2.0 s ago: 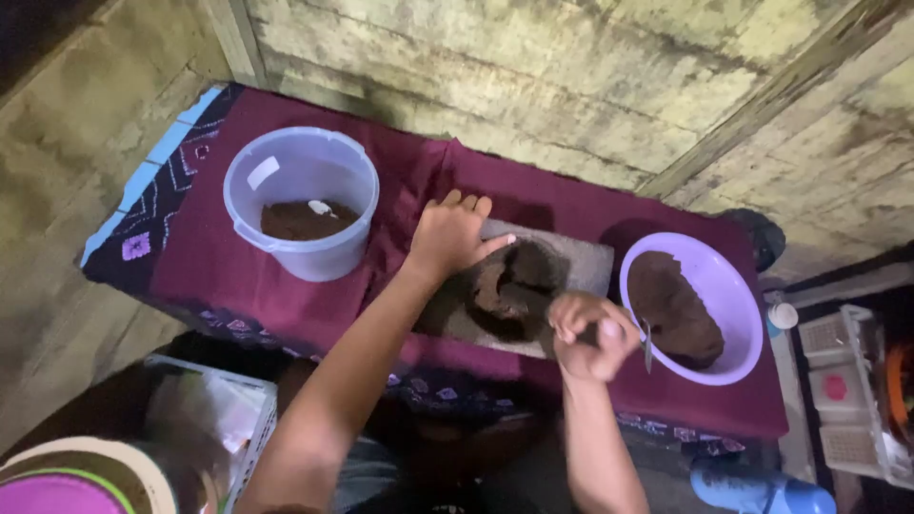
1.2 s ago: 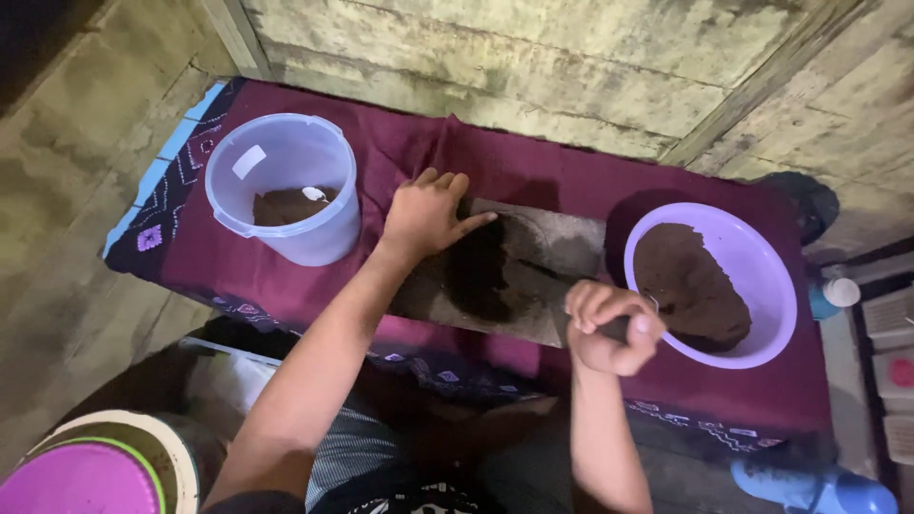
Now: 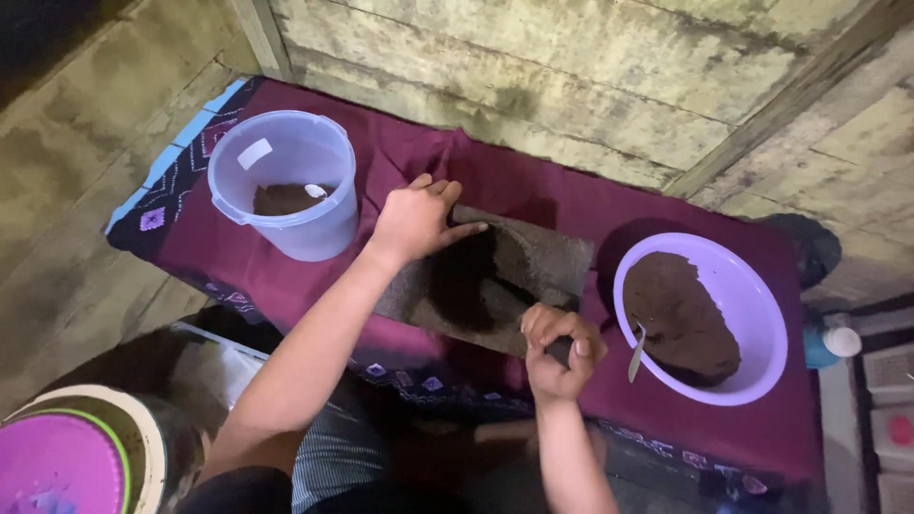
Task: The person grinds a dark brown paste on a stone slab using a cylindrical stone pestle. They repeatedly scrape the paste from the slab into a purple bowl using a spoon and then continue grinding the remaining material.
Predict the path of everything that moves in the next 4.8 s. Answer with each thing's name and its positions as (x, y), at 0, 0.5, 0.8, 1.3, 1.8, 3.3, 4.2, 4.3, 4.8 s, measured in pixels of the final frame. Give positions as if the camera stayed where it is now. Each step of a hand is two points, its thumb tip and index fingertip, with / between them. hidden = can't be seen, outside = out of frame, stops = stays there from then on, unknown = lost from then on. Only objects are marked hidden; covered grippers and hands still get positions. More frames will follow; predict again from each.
dark cylindrical stone pestle: (533, 314) (493, 309) (484, 300) (492, 296) (496, 299) (475, 317) (483, 309) (480, 301) (488, 295)
right hand: (580, 339)/(541, 350) (545, 342)/(516, 340) (534, 308)/(507, 319) (553, 298)/(520, 308) (543, 315)/(515, 321) (516, 336)/(493, 347) (545, 358)/(514, 355) (531, 328)/(504, 328) (532, 327)/(505, 330)

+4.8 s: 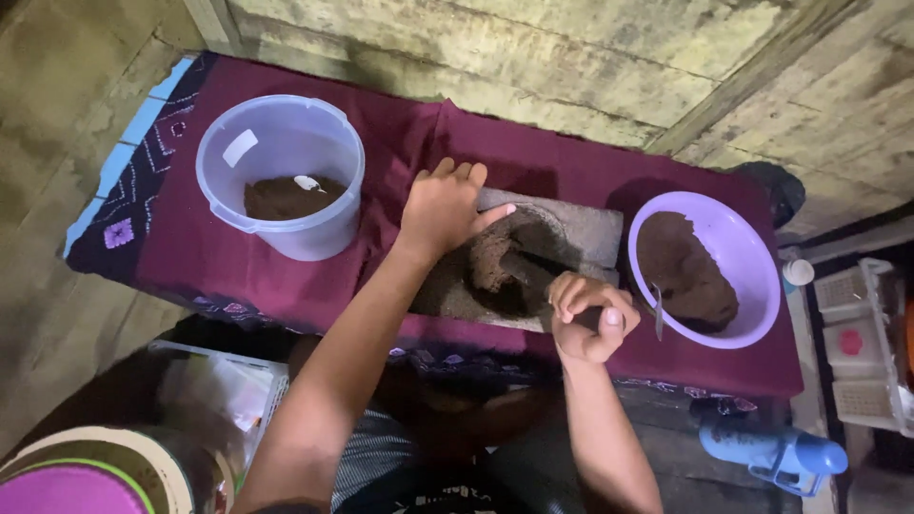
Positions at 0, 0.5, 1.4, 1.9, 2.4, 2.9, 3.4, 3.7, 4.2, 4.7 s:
dark cylindrical stone pestle: (550, 286) (546, 279) (550, 281) (574, 235) (582, 215) (580, 209) (580, 201) (569, 195) stops
metal spoon: (658, 310) (658, 310) (658, 310) (658, 310) (658, 310) (658, 310) (658, 310) (658, 310) (658, 310) (706, 270)
rectangular stone mortar slab: (517, 261) (517, 261) (517, 261) (517, 252) (514, 253) (510, 246) stops
left hand: (512, 213)/(472, 186) (511, 209)/(474, 185) (510, 215)/(471, 190) (508, 205)/(477, 178) (527, 225)/(498, 177) (569, 238)/(572, 189) (565, 229)/(565, 193) (557, 225)/(567, 175) (554, 211)/(568, 160) (565, 216)/(562, 181)
right hand: (607, 314)/(570, 318) (604, 300)/(569, 302) (628, 300)/(586, 308) (582, 193)/(599, 184) (585, 178)/(592, 177) (589, 166)/(587, 182) (628, 170)/(620, 147) (681, 184)/(659, 158) (683, 326)/(665, 308) (720, 290)/(713, 274)

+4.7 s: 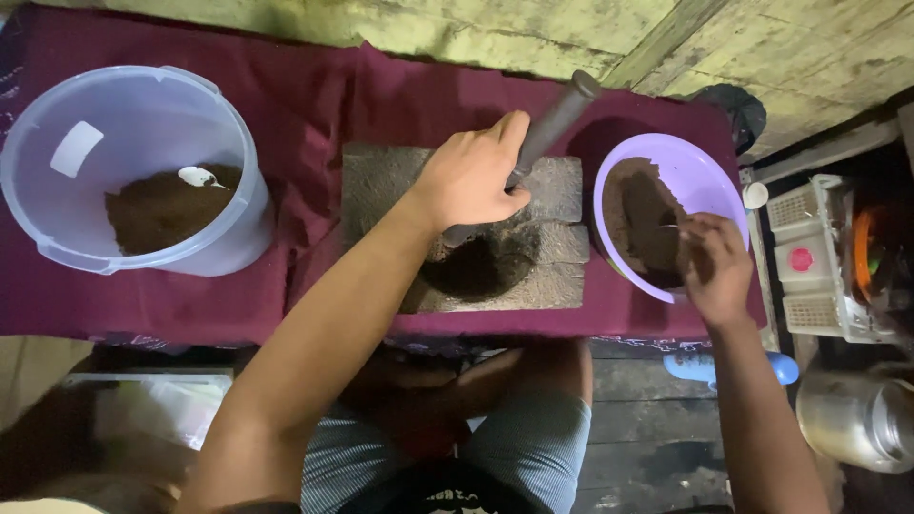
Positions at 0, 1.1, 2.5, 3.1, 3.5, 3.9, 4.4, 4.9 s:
metal spoon: (677, 228) (579, 221) (535, 227) (544, 218) (539, 225) (538, 222) (532, 219) (530, 222)
left hand: (519, 189)/(512, 148) (528, 180)/(517, 133) (505, 177)/(518, 137) (516, 179)/(521, 129) (515, 180)/(518, 134) (506, 179)/(521, 126) (518, 175)/(517, 135) (513, 174)/(517, 133)
right hand: (691, 248)/(684, 231) (583, 220)/(599, 198) (539, 217)/(535, 219) (543, 206)/(543, 206) (541, 213)/(541, 213) (541, 211)/(541, 210) (543, 195)/(552, 208) (536, 206)/(541, 204)

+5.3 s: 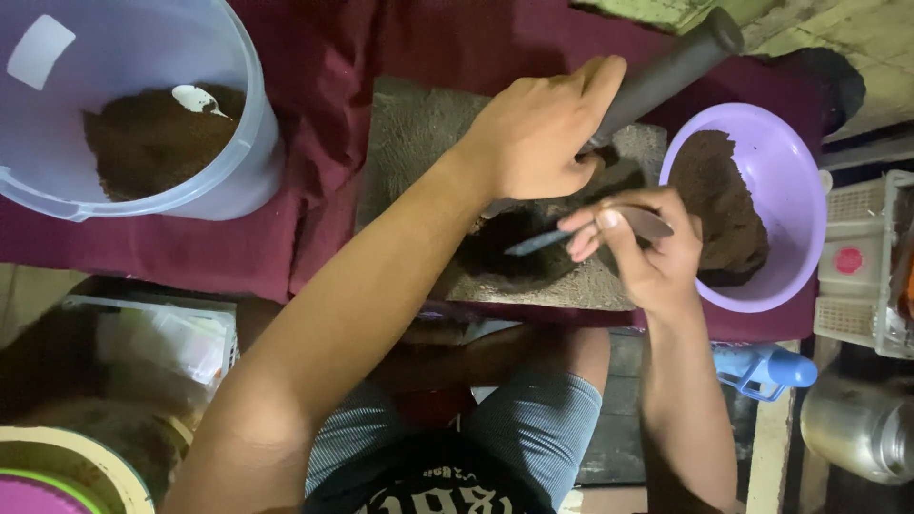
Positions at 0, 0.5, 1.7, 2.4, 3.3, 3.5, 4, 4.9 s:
dark cylindrical stone pestle: (607, 117) (611, 116) (606, 114) (581, 97) stops
metal spoon: (588, 228) (629, 214) (617, 206) (614, 202) (609, 204) (618, 201) (610, 205) (611, 220)
left hand: (580, 148)/(595, 100) (588, 152)/(601, 93) (580, 146)/(597, 91) (581, 125)/(587, 61) (583, 131)/(583, 71) (577, 131)/(577, 82) (581, 127)/(582, 73) (581, 130)/(586, 61)
right hand: (605, 215)/(611, 206) (638, 202)/(642, 199) (625, 190)/(627, 193) (616, 189)/(618, 192) (613, 188)/(614, 191) (627, 190)/(632, 180) (601, 186)/(594, 175) (614, 202)/(618, 201)

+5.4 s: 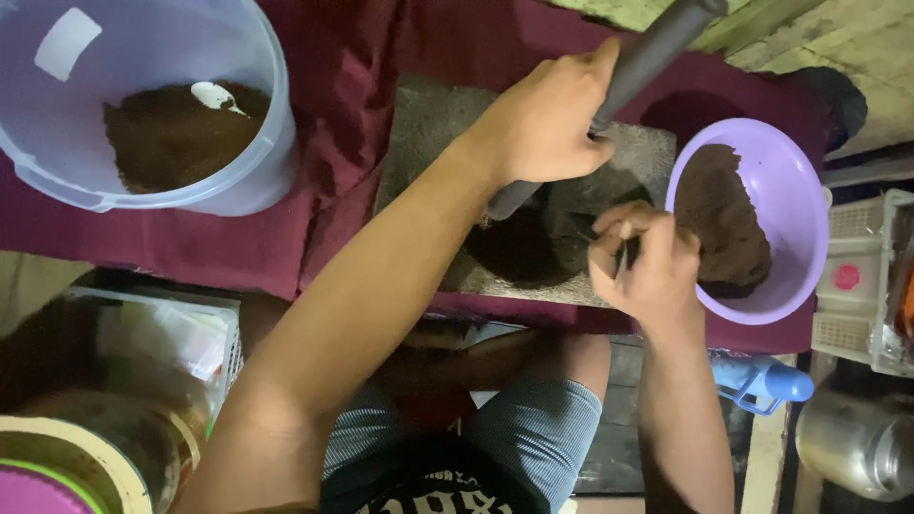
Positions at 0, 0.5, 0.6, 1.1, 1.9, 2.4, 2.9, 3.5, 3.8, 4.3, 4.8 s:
metal spoon: (611, 240) (602, 228) (600, 228) (609, 232) (617, 224) (609, 232) (610, 233) (618, 240) (613, 240) (614, 222) (642, 218)
left hand: (593, 140)/(601, 91) (602, 139)/(607, 84) (600, 134)/(608, 81) (605, 139)/(610, 76) (595, 141)/(602, 86) (598, 139)/(605, 80) (595, 139)/(604, 83) (597, 141)/(602, 88) (598, 144)/(607, 73) (592, 141)/(600, 83) (600, 142)/(603, 85)
right hand: (621, 230)/(632, 236) (637, 211)/(622, 221) (630, 209)/(619, 220) (629, 208)/(619, 218) (647, 199)/(645, 199) (621, 212)/(611, 215) (609, 211)/(625, 224) (613, 208)/(634, 240) (627, 211)/(637, 242) (619, 180)/(625, 209) (644, 170)/(651, 193)

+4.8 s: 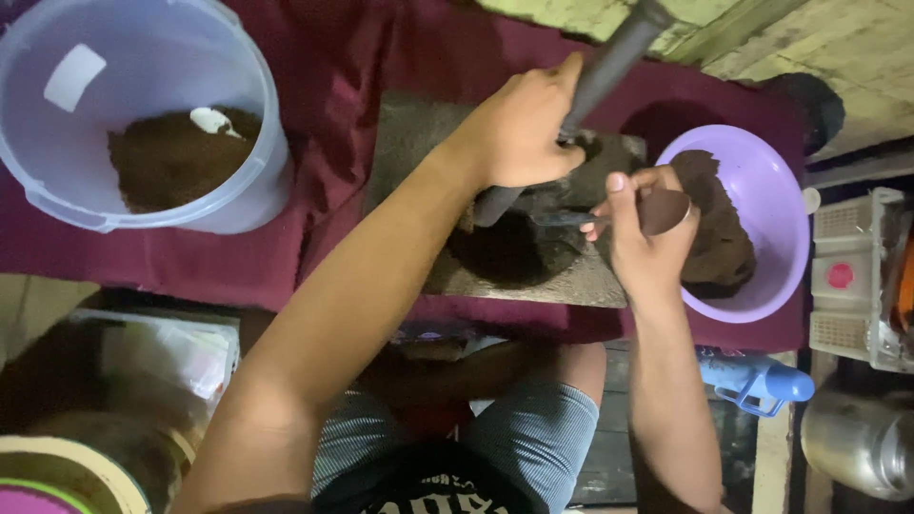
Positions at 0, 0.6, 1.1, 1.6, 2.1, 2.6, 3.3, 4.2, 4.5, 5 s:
dark cylindrical stone pestle: (571, 117) (561, 119) (563, 111) (556, 118) (529, 135) (516, 229) (528, 335) (531, 321) (551, 356) (565, 310)
metal spoon: (611, 217) (751, 257) (708, 240) (706, 245) stops
rectangular stone mortar slab: (503, 204) (503, 204) (503, 204) (503, 204) (497, 214) (495, 252) (486, 246) (487, 244) (482, 237) (478, 231)
left hand: (574, 149)/(574, 97) (574, 148)/(566, 107) (563, 150)/(559, 111) (575, 141)/(556, 122) (569, 131)/(570, 130) (608, 145)/(564, 204) (603, 277)/(559, 335) (590, 263)/(562, 318) (614, 295)/(568, 355) (625, 261)/(587, 319)
right hand: (615, 173)/(625, 195) (762, 254)/(775, 265) (694, 254)/(710, 244) (692, 231)/(701, 206) (558, 194)/(587, 135) (539, 211)/(564, 170) (544, 205)/(558, 166) (535, 207)/(570, 168) (525, 204)/(565, 167) (518, 191)/(566, 155)

